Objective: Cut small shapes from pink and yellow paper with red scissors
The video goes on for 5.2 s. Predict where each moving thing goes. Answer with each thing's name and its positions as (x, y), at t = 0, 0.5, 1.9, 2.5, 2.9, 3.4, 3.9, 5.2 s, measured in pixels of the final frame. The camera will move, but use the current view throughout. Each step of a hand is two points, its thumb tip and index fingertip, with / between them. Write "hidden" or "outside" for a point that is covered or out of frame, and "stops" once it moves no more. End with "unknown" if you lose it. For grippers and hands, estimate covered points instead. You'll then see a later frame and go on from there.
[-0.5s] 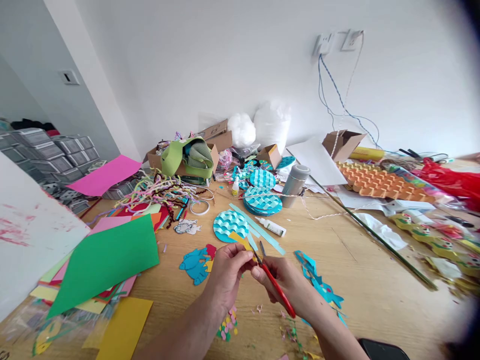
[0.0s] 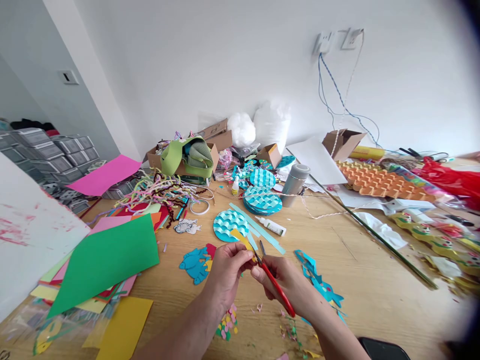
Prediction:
small yellow paper strip: (242, 240) (243, 239) (244, 239) (245, 239) (245, 239) (246, 239) (251, 239) (261, 243)
right hand: (247, 271)/(265, 283) (246, 270)/(263, 281) (248, 273)/(263, 284) (249, 275)/(262, 286) (249, 275)/(265, 286) (250, 276)/(266, 286) (250, 278)/(264, 285) (251, 284)/(269, 289)

